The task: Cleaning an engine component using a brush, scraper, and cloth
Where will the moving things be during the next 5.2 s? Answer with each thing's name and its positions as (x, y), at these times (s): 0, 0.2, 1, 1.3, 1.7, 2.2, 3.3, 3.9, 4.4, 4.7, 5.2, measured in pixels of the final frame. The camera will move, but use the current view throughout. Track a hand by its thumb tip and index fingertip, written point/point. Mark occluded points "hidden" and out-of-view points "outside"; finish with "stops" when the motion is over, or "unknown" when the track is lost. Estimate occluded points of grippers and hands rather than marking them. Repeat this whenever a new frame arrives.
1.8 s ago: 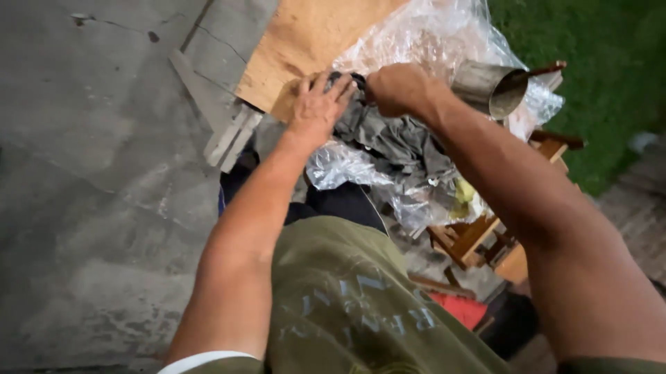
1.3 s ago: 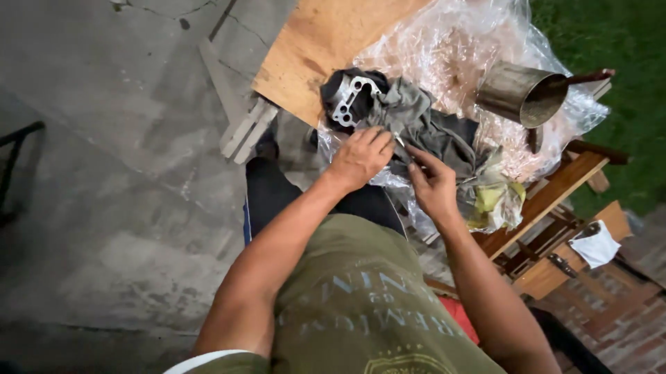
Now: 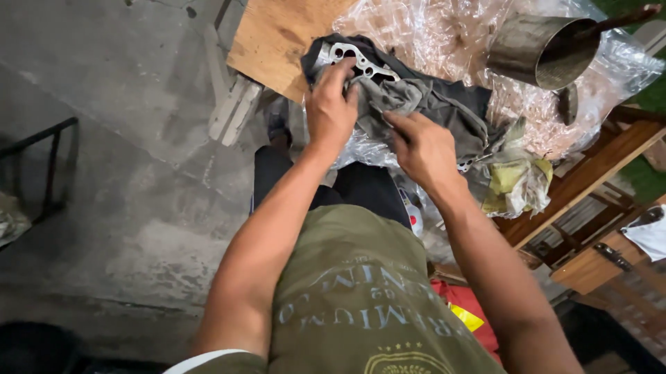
grey cleaning rag: (387, 102) (378, 102) (362, 101) (360, 107) (363, 107) (381, 105) (379, 103) (369, 101) (358, 106) stops
small screwdriver with yellow and black handle: (393, 127) hidden hidden hidden (385, 110) (415, 144) hidden hidden hidden hidden hidden
left hand: (356, 88)/(353, 58) (352, 88)/(354, 69) (344, 79)/(366, 55) (337, 81)/(364, 54) (351, 114)/(361, 74) (386, 137)/(386, 134) (354, 122)/(360, 111) (342, 118)/(347, 109) (326, 77)/(345, 50) (326, 84)/(346, 55) (330, 78)/(343, 54)
right hand: (395, 134)/(386, 113) (386, 111)/(381, 97) (378, 94)/(363, 90) (379, 93)/(399, 93) (380, 118)/(377, 100) (416, 156)/(410, 136) (378, 115)/(374, 111) (378, 107)/(371, 102) (372, 102)/(361, 94) (380, 107)/(387, 103) (362, 94)/(352, 96)

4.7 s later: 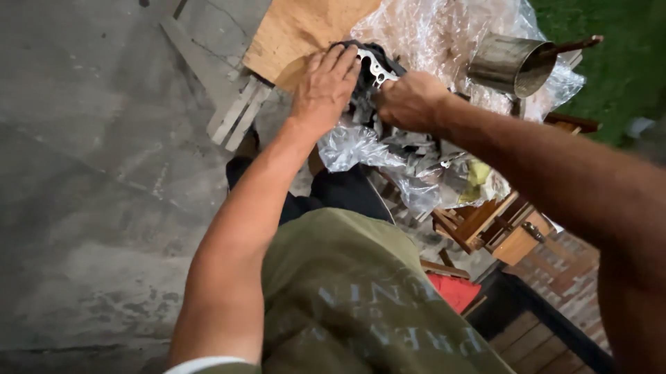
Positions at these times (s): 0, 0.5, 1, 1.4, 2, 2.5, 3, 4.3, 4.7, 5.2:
grey cleaning rag: (373, 112) (381, 115) (376, 99) (366, 98) (415, 114) (418, 114) (408, 100) (378, 112) (389, 128) (384, 134)
small screwdriver with yellow and black handle: hidden hidden (387, 90) (383, 81) (448, 120) (445, 137) (408, 116) hidden hidden hidden
left hand: (340, 87)/(360, 61) (346, 82)/(359, 60) (342, 107)/(350, 57) (337, 97)/(348, 54) (342, 109)/(349, 56) (405, 150)/(402, 139) (374, 110)/(367, 102) (334, 86)/(366, 59) (351, 76)/(364, 61) (347, 82)/(362, 63)
right hand: (399, 111)/(403, 107) (387, 99)/(374, 100) (367, 97)/(386, 82) (372, 87)/(382, 95) (433, 126)/(444, 138) (431, 143)/(435, 142) (411, 128)/(410, 110) (389, 112)/(388, 114) (384, 102)/(375, 98) (378, 106)/(372, 115)

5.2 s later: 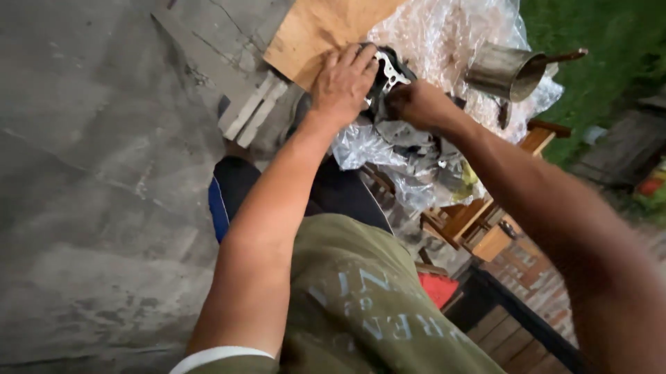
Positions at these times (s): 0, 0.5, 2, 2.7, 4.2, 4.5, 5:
grey cleaning rag: (400, 131) (413, 104) (408, 115) (399, 102) (393, 72) (396, 76) (409, 86)
small screwdriver with yellow and black handle: hidden hidden (481, 106) hidden (412, 71) (402, 47) (427, 66)
left hand: (362, 81)/(376, 62) (349, 120)/(354, 94) (394, 110)/(389, 109) (398, 95)/(393, 86) (358, 104)/(356, 52) (355, 103)/(355, 52) (351, 104)/(351, 53)
right hand: (395, 104)/(389, 112) (404, 120)/(417, 103) (464, 104)/(471, 92) (412, 101)/(407, 107) (400, 73)/(405, 71) (392, 60)/(396, 55) (414, 72)/(420, 73)

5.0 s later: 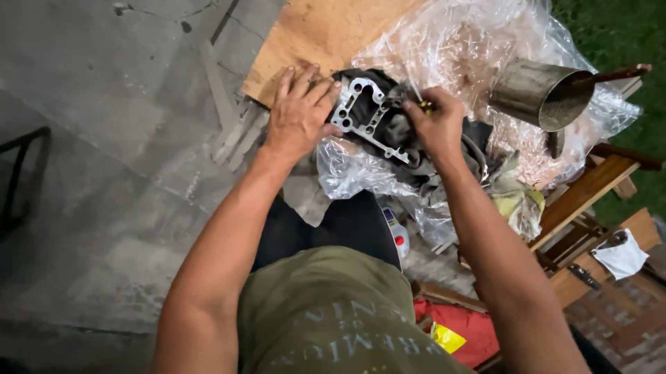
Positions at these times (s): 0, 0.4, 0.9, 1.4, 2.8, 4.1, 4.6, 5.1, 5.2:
grey cleaning rag: (400, 116) (369, 107) (380, 107) (372, 100) (369, 111) (373, 110) (366, 129) (366, 123) (363, 120)
small screwdriver with yellow and black handle: (419, 96) (379, 108) (421, 118) hidden hidden (390, 147) (383, 141) (376, 135) (369, 127)
left hand: (340, 133)/(337, 83) (345, 130)/(337, 80) (362, 142)/(360, 116) (347, 127)/(352, 98) (349, 136)/(351, 96) (352, 135)/(354, 94) (351, 133)/(362, 79) (338, 139)/(339, 134) (334, 129)/(339, 111)
right hand: (405, 102)/(412, 103) (371, 113)/(374, 112) (417, 133)/(416, 111) (379, 105)/(381, 105) (375, 113)/(365, 97) (386, 152)/(379, 136) (382, 149)/(373, 133) (373, 146)/(367, 130) (369, 137)/(365, 117)

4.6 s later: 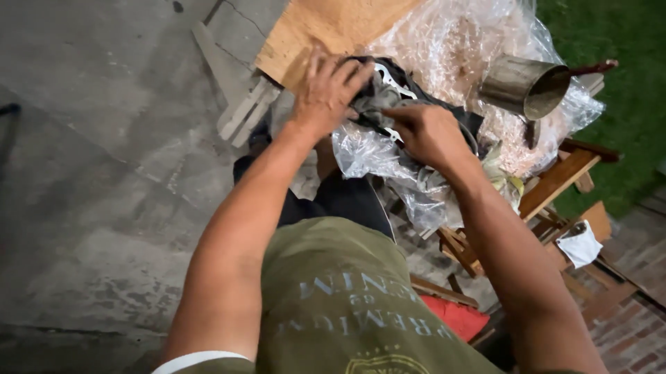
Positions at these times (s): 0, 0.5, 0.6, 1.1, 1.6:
small screwdriver with yellow and black handle: (389, 119) (382, 113) (377, 105) (375, 113) hidden
left hand: (356, 113)/(371, 59) (346, 116)/(348, 111) (342, 107)/(348, 89) (332, 91)/(363, 74) (346, 87)/(359, 79)
right hand: (392, 123)/(383, 109) (380, 123)/(373, 109) (377, 114)/(373, 96) (378, 123)/(368, 106) (385, 99)/(388, 106)

